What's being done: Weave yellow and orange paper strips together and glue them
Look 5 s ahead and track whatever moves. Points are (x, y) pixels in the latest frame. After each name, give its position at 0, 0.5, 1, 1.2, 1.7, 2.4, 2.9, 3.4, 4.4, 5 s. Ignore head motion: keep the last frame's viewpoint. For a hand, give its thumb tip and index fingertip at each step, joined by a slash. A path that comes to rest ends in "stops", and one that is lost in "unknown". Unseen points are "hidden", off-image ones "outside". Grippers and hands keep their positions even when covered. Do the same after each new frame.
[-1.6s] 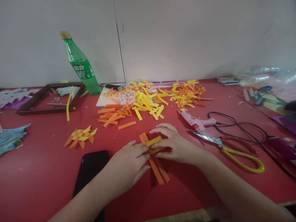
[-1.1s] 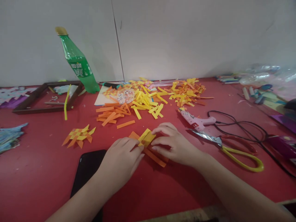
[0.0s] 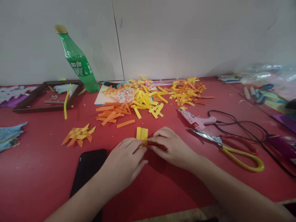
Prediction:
partly woven yellow and orange paper strips: (143, 142) (142, 145) (142, 148) (142, 149) (143, 148) (143, 149) (144, 153) stops
left hand: (145, 159)/(147, 150) (139, 146)/(140, 133) (143, 152)/(143, 136) (141, 149)/(142, 138) (143, 148)/(137, 127) (146, 152)/(133, 123) (148, 151)/(137, 127) (147, 149)/(138, 130) (148, 150)/(143, 133) (146, 146)/(140, 131)
right hand: (152, 145)/(148, 142) (153, 145)/(149, 147) (153, 145)/(150, 147) (151, 146)/(149, 145) (149, 146)/(148, 144) (152, 149)/(151, 150) (152, 148)/(152, 148) (151, 148)/(150, 149) (154, 151)/(152, 155) (164, 157)/(153, 154)

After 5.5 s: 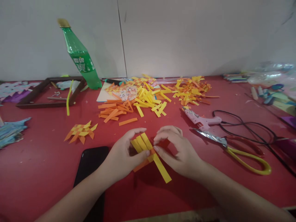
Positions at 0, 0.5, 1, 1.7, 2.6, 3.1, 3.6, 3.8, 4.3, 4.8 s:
left hand: (150, 151)/(145, 132) (152, 152)/(146, 135) (153, 152)/(147, 136) (153, 153)/(143, 130) (150, 153)/(145, 133) (151, 155)/(146, 134) (151, 157)/(147, 137) (151, 156)/(147, 136) stops
right hand: (159, 145)/(156, 143) (157, 150)/(156, 143) (157, 151)/(156, 146) (157, 151)/(157, 145) (153, 149)/(153, 152) (154, 152)/(152, 156) (155, 153)/(154, 159) (153, 154)/(154, 159) (155, 152)/(153, 157) (155, 151)/(152, 156)

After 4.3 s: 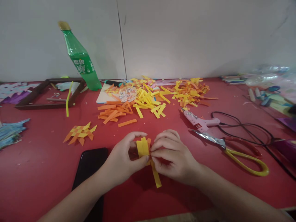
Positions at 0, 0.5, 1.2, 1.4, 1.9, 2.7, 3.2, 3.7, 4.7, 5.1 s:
right hand: (154, 153)/(152, 158) (154, 152)/(152, 157) (155, 152)/(152, 157) (154, 153)/(153, 157) (156, 153)/(153, 157) (169, 134)/(168, 138) (171, 129)/(167, 130) (158, 152)/(152, 136) (172, 147)/(169, 146) (160, 148)/(158, 149)

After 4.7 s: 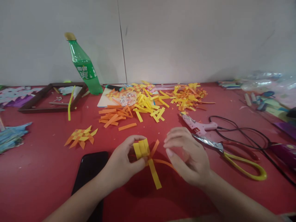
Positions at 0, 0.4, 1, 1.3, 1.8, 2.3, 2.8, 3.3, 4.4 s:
left hand: (147, 159)/(146, 142) (148, 157)/(145, 144) (150, 160)/(146, 139) (150, 161)/(147, 141) (153, 163)/(148, 144) (152, 161)/(146, 141) (152, 159)/(146, 141) (153, 161)/(148, 144) (148, 162)/(145, 142)
right hand: (170, 152)/(167, 150) (159, 152)/(157, 154) (156, 155)/(155, 158) (157, 157)/(156, 160) (157, 159)/(157, 162) (157, 157)/(157, 161) (157, 155)/(157, 159) (156, 158)/(156, 161) (153, 157)/(151, 161)

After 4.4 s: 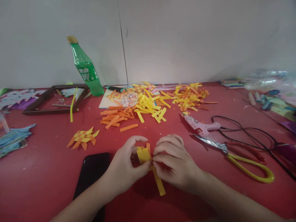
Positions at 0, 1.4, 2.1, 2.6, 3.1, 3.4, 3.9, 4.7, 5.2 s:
partly woven yellow and orange paper strips: (148, 162) (148, 162) (145, 153) (146, 153) (143, 149) (144, 148) (148, 155) (145, 159) (148, 163)
left hand: (150, 163)/(147, 143) (154, 164)/(148, 144) (146, 150)/(139, 138) (150, 154)/(144, 139) (146, 145)/(139, 133) (148, 147)/(140, 133) (151, 154)/(144, 137) (145, 154)/(146, 143) (150, 160)/(149, 145)
right hand: (155, 158)/(154, 162) (157, 157)/(156, 164) (169, 139)/(166, 135) (160, 155)/(154, 157) (172, 140)/(173, 138) (156, 157)/(157, 161) (155, 157)/(152, 158) (167, 154)/(158, 148) (157, 159)/(155, 158)

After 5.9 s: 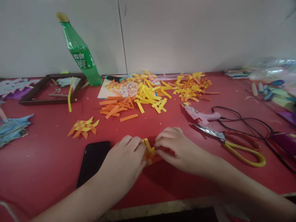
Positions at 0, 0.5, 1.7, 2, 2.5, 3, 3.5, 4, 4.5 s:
left hand: (142, 160)/(144, 154) (146, 161)/(148, 156) (149, 162)/(151, 162) (149, 162)/(151, 162) (150, 162)/(152, 163) (148, 159)/(152, 155) (149, 160)/(151, 157) (147, 164)/(151, 160) (148, 162)/(149, 160)
right hand: (157, 151)/(156, 152) (165, 165)/(152, 157) (160, 169)/(154, 166) (162, 170)/(154, 168) (173, 154)/(166, 153) (160, 157)/(155, 156) (159, 158)/(156, 159) stops

